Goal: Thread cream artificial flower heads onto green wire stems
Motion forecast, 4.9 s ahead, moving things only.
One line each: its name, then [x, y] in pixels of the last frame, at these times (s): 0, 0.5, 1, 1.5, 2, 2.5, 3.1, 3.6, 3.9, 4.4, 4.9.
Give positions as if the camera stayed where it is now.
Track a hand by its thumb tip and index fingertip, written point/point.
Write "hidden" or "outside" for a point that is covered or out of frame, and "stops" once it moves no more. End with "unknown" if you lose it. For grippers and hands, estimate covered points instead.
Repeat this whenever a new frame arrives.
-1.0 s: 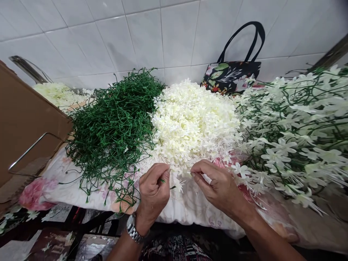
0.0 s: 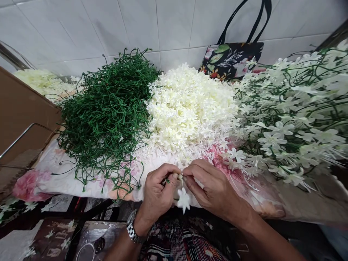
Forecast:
green wire stem with cream blossom: [169, 183] [171, 188] [161, 185] [164, 190] [175, 187] [181, 203] [178, 201] [177, 193] [176, 192] [175, 198] [177, 197]
cream flower head: [181, 177] [182, 180] [179, 180] [179, 180] [183, 189] [185, 179] [182, 181] [180, 178] [177, 176] [179, 177] [179, 180]
left hand: [174, 174]/[180, 176] [178, 179]/[186, 181] [176, 180]/[176, 181] [177, 184]/[179, 184] [174, 189]/[179, 182] [179, 185]/[180, 190] [175, 184]/[181, 188] [173, 181]/[178, 188] [172, 180]/[177, 188] [176, 180]/[180, 187] [175, 181]/[178, 185]
right hand: [188, 174]/[183, 181] [186, 177]/[184, 183] [185, 184]/[181, 173] [185, 182]/[180, 183] [189, 188]/[185, 192] [191, 180]/[189, 185] [190, 183]/[186, 188] [185, 177]/[184, 184] [183, 177]/[181, 183] [187, 179]/[181, 183] [188, 182]/[182, 181]

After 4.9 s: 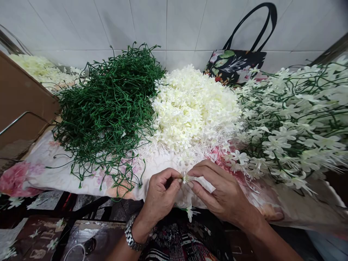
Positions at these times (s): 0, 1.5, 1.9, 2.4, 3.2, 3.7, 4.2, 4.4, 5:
green wire stem with cream blossom: [181, 196] [181, 196] [180, 198] [180, 196] [177, 194] [178, 195] [173, 200] stops
cream flower head: [185, 178] [184, 179] [183, 179] [183, 180] [179, 178] [179, 177] [176, 180] stops
left hand: [179, 180]/[183, 184] [176, 180]/[181, 190] [176, 179]/[181, 191] [177, 182]/[182, 190] [172, 178]/[179, 185] [173, 178]/[178, 189] [171, 181]/[173, 185] [169, 182]/[174, 187] [170, 182]/[177, 190]
right hand: [194, 180]/[189, 180] [190, 178]/[186, 185] [189, 179]/[185, 185] [191, 181]/[184, 185] [185, 176]/[182, 183] [184, 176]/[181, 183] [190, 181]/[186, 173] [186, 187]/[181, 180] [184, 181]/[179, 189]

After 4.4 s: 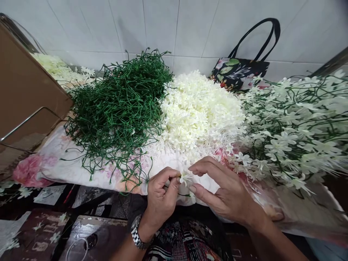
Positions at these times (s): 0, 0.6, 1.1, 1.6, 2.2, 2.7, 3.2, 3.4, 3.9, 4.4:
green wire stem with cream blossom: [181, 194] [182, 193] [181, 194] [185, 210] [183, 200] [184, 199] [196, 198] [340, 167] outside hidden
cream flower head: [184, 178] [183, 177] [182, 179] [176, 179] [181, 180] [183, 180] [193, 179] [334, 143] outside hidden
left hand: [177, 177]/[181, 182] [178, 177]/[184, 185] [179, 178]/[180, 185] [180, 183]/[175, 182] [181, 181]/[180, 190] [183, 182]/[182, 190] [187, 181]/[185, 174] [172, 173]/[172, 160] [182, 173]/[179, 168] [170, 169]/[173, 167]
right hand: [194, 182]/[190, 175] [191, 177]/[187, 184] [193, 180]/[189, 177] [197, 181]/[193, 181] [188, 181]/[186, 184] [190, 179]/[188, 186] [200, 176]/[197, 182] [340, 144]/[339, 151] outside [246, 173]/[240, 176]

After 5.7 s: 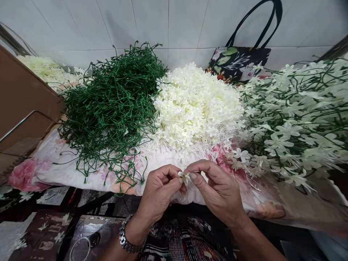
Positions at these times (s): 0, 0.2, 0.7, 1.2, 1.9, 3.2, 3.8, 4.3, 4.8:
cream flower head: [184, 177] [182, 178] [182, 179] [178, 181] [179, 181] [157, 195] [147, 189] [139, 185] [127, 193]
green wire stem: hidden hidden hidden hidden hidden [128, 180] [116, 182] [105, 185] [107, 181]
left hand: [184, 179]/[182, 186] [182, 179]/[180, 189] [182, 182]/[181, 192] [183, 181]/[179, 183] [163, 182]/[173, 177] [124, 173]/[125, 180] [95, 173]/[96, 179] [85, 180]/[86, 188] [88, 186]/[86, 195]
right hand: [192, 174]/[189, 175] [189, 175]/[185, 179] [188, 177]/[186, 181] [184, 183]/[180, 185] [180, 179]/[180, 184] [160, 190]/[155, 197] [135, 189]/[136, 194] [144, 182]/[142, 189] [131, 187]/[127, 191]

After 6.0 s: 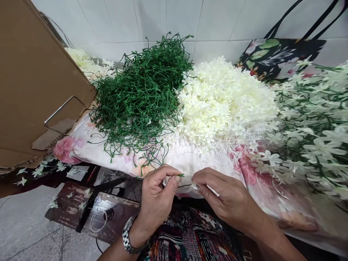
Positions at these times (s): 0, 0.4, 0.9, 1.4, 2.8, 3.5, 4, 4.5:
cream flower head: [195, 186] [198, 183] [195, 185] [195, 184] [199, 181] [194, 177] [197, 179] [194, 176]
green wire stem: [180, 178] [183, 181] [188, 184] [191, 184] [196, 182] [191, 178] stops
left hand: [178, 176]/[183, 181] [183, 179]/[186, 185] [186, 183]/[192, 188] [186, 184]/[195, 192] [190, 180]/[198, 188] [188, 177]/[196, 185] [189, 180]/[196, 186] [189, 177]/[195, 186]
right hand: [201, 183]/[192, 189] [201, 182]/[198, 187] [200, 185]/[195, 187] [201, 182]/[196, 188] [205, 180]/[201, 184] [200, 177]/[195, 179] [202, 177]/[198, 181] [199, 177]/[195, 180]

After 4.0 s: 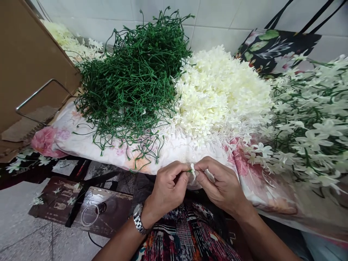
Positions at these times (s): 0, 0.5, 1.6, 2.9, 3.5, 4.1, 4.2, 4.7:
cream flower head: [193, 171] [190, 169] [201, 182] [169, 173] [179, 161] [188, 152] [185, 154] [176, 157]
green wire stem: [189, 172] [187, 171] [196, 182] [180, 173] [200, 149] [181, 152] [179, 156] [171, 160]
left hand: [185, 172]/[192, 178] [185, 169]/[191, 178] [186, 180]/[199, 187] [182, 171]/[181, 176] [192, 149]/[201, 150] [194, 152]/[196, 157] [194, 154]/[196, 159] [194, 156]/[192, 160]
right hand: [198, 170]/[195, 174] [196, 169]/[192, 172] [206, 181]/[202, 185] [202, 170]/[192, 165] [225, 145]/[223, 155] [225, 148]/[222, 156] stops

